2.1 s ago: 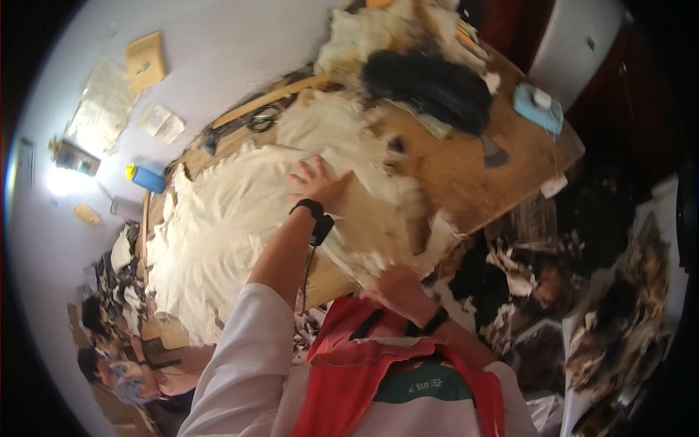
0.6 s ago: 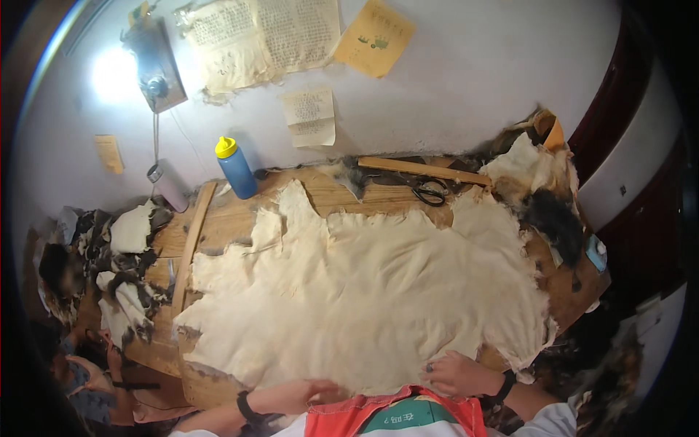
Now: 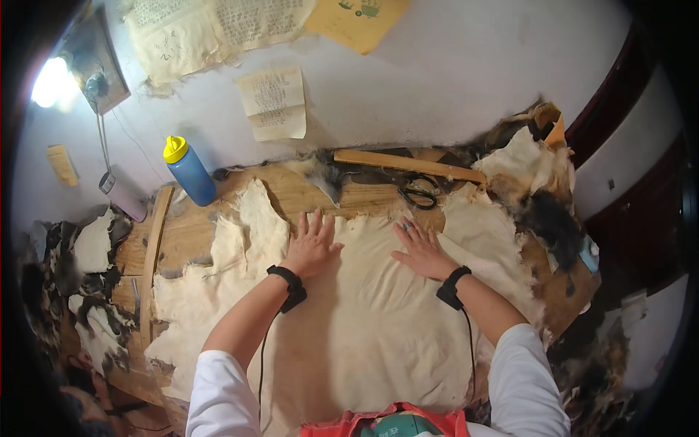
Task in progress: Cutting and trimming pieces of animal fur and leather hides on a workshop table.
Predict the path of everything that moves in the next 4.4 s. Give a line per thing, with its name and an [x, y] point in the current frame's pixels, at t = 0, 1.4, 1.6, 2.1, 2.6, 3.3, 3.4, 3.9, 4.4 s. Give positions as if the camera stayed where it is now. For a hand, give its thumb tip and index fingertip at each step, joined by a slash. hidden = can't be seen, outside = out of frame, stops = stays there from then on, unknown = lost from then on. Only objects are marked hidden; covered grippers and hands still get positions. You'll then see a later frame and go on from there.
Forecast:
large cream animal hide: [355, 311] [372, 306] [373, 301] [361, 310] [343, 320] stops
left hand: [341, 246]/[328, 216] [321, 299]/[323, 262] [320, 296]/[322, 254] [281, 265]/[272, 227] [273, 324]/[264, 284] [224, 387]/[197, 367] [228, 393]/[205, 373] [261, 392]/[233, 374] [264, 390]/[235, 372]
right hand: [394, 257]/[399, 225] [463, 249]/[470, 221] [470, 229]/[480, 208] [487, 305]/[500, 277] [488, 301]/[502, 274] [460, 366]/[478, 326] [445, 379]/[461, 338] [434, 379]/[436, 353] [446, 382]/[446, 352]

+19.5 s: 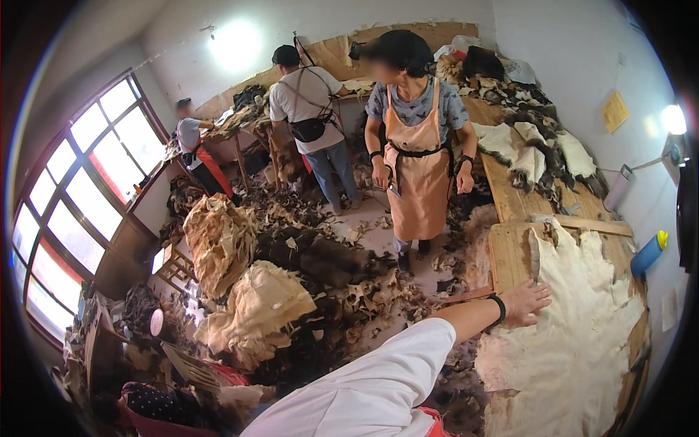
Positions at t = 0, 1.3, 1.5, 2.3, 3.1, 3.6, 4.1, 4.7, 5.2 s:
right hand: outside [486, 413]/[509, 398] [487, 403]/[507, 387] outside/[512, 427] outside outside outside outside outside

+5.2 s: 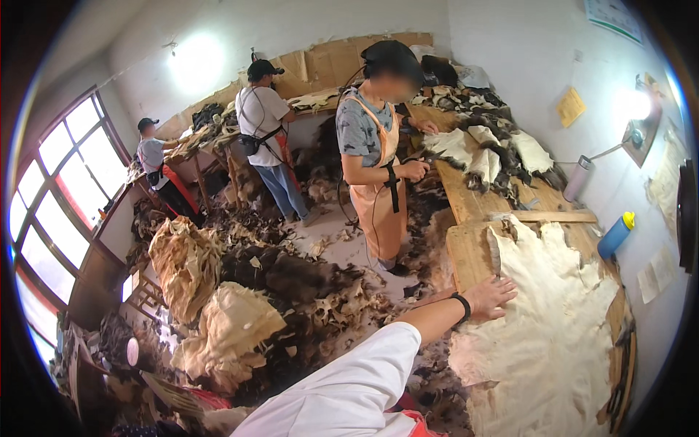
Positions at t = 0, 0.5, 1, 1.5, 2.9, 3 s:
left hand: [503, 315]/[514, 292] [501, 313]/[514, 290] [490, 307]/[504, 287] [504, 285]/[510, 277] unknown
right hand: outside/[511, 436] outside/[512, 430] outside outside unknown

